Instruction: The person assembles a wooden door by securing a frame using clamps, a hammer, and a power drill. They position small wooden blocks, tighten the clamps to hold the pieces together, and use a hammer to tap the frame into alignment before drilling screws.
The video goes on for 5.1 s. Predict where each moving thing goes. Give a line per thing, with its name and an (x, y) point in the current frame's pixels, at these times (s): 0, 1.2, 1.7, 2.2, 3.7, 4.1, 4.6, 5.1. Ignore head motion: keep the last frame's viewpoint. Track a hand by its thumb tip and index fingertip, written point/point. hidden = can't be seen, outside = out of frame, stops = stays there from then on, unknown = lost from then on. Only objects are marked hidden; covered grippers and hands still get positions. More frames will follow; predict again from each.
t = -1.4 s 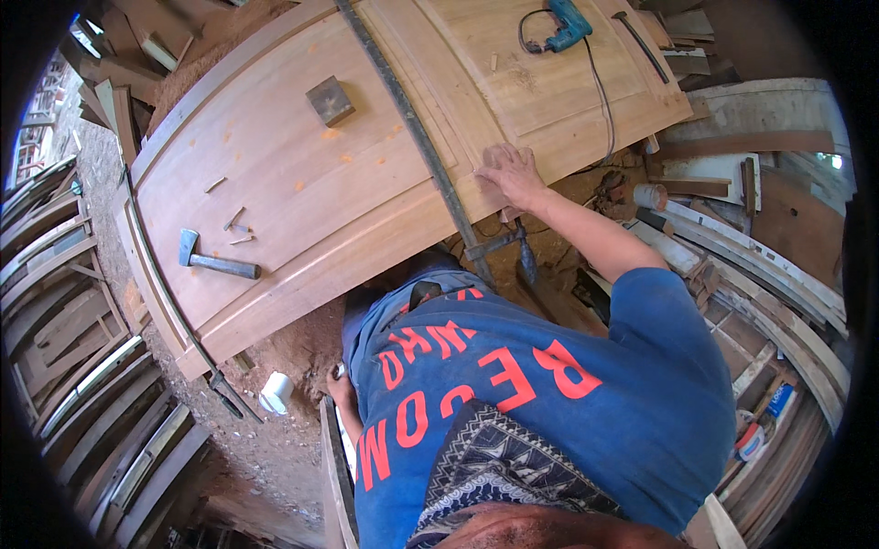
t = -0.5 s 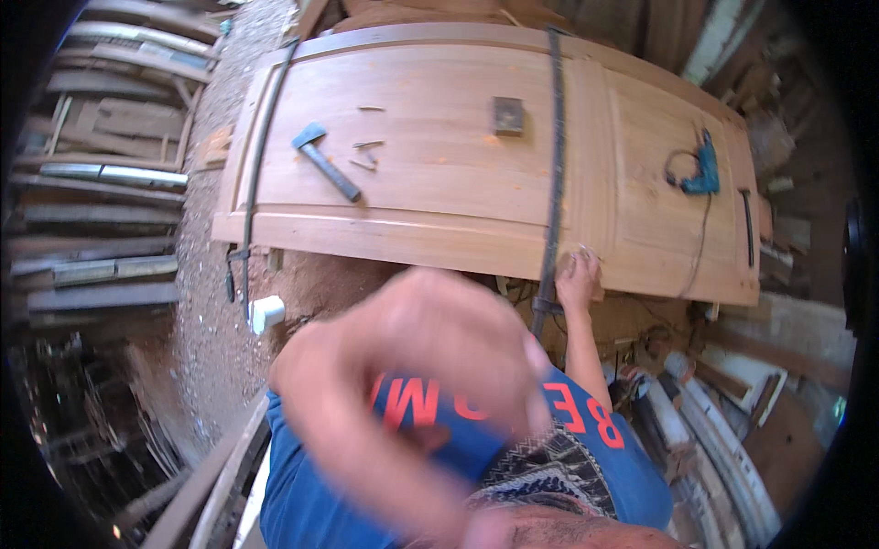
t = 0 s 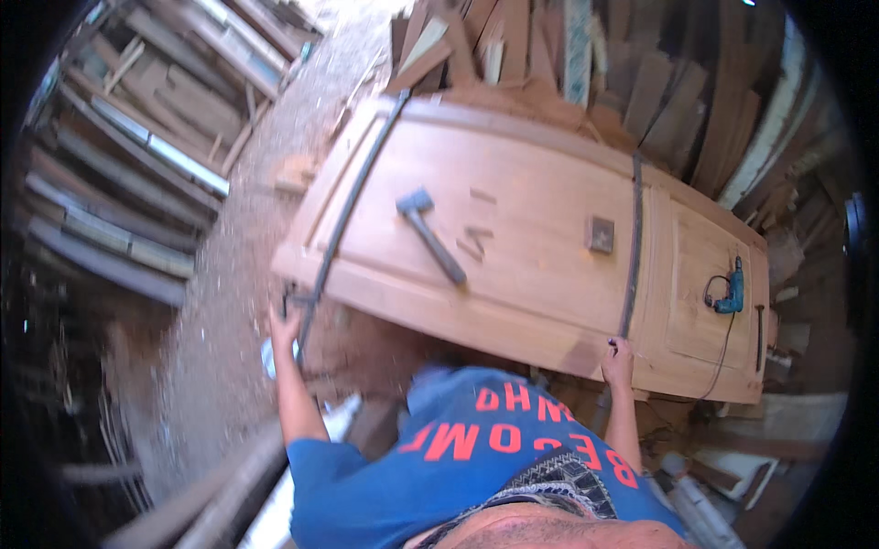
teal corded power drill: (733, 290) (733, 290) (733, 290) (734, 282) outside (693, 454) (476, 304) (218, 212)
left hand: (296, 314)/(268, 306) (290, 332)/(290, 334) (292, 327)/(286, 328) (325, 357)/(316, 355) (441, 320)/(453, 312) (494, 314)/(506, 303) (448, 299)/(443, 287) (303, 242)/(299, 238)
right hand: (606, 348)/(605, 337) (531, 353)/(532, 347) (562, 349)/(562, 345) (704, 303)/(707, 322) outside (628, 488)/(640, 481) (465, 382)/(468, 340) (321, 283)/(331, 271)

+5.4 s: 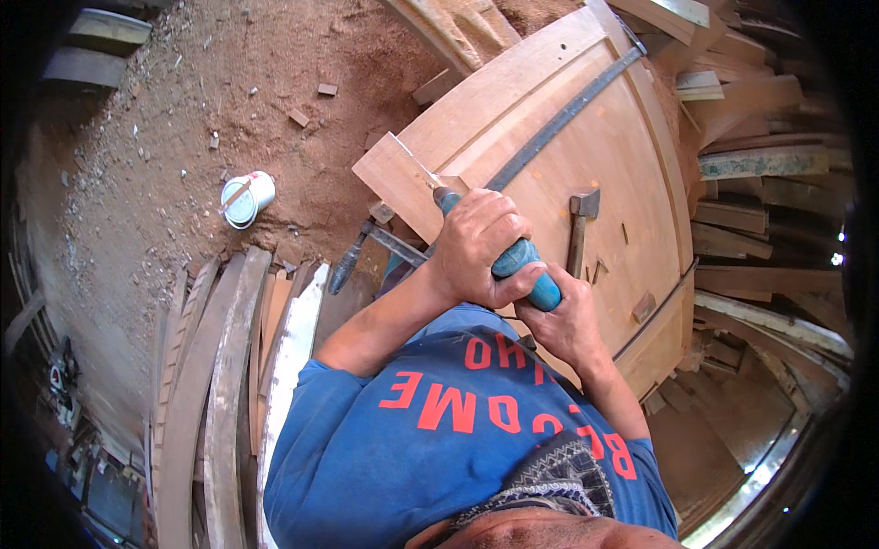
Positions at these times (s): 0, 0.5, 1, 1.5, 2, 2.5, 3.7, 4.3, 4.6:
teal corded power drill: (511, 255) (460, 194) (448, 197) (439, 190) (437, 180) (434, 172) (417, 165) (423, 173) (428, 178)
left hand: (546, 268)/(523, 238) (515, 224)/(491, 198) (493, 230)/(477, 194) (483, 218)/(466, 182) (484, 214)/(468, 180) (478, 217)/(463, 181) (468, 207)/(458, 177) (481, 199)/(470, 183) (489, 198)/(470, 175)
right hand: (516, 300)/(526, 276) (507, 274)/(514, 249) (505, 270)/(513, 241) (510, 256)/(517, 228) (508, 251)/(517, 226) (506, 243)/(513, 222) (500, 234)/(506, 218) (495, 251)/(504, 236) (499, 254)/(504, 225)

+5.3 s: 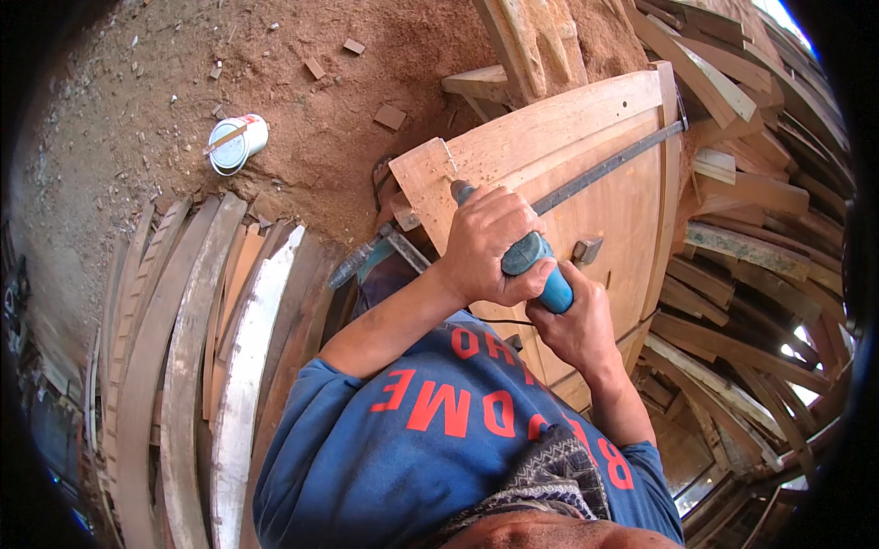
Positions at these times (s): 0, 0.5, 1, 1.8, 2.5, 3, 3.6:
teal corded power drill: (527, 255) (515, 254) (514, 248) (504, 238) (495, 224) (493, 208) (607, 326)
left hand: (549, 263)/(532, 233) (538, 269)/(523, 225) (531, 261)/(517, 218) (518, 252)/(505, 209) (500, 226)/(500, 195) (491, 188)/(491, 177) (632, 308)/(620, 289)
right hand: (535, 302)/(543, 277) (539, 296)/(547, 271) (538, 288)/(548, 267) (532, 271)/(542, 254) (517, 260)/(524, 242) (504, 251)/(511, 235) (585, 363)/(611, 323)

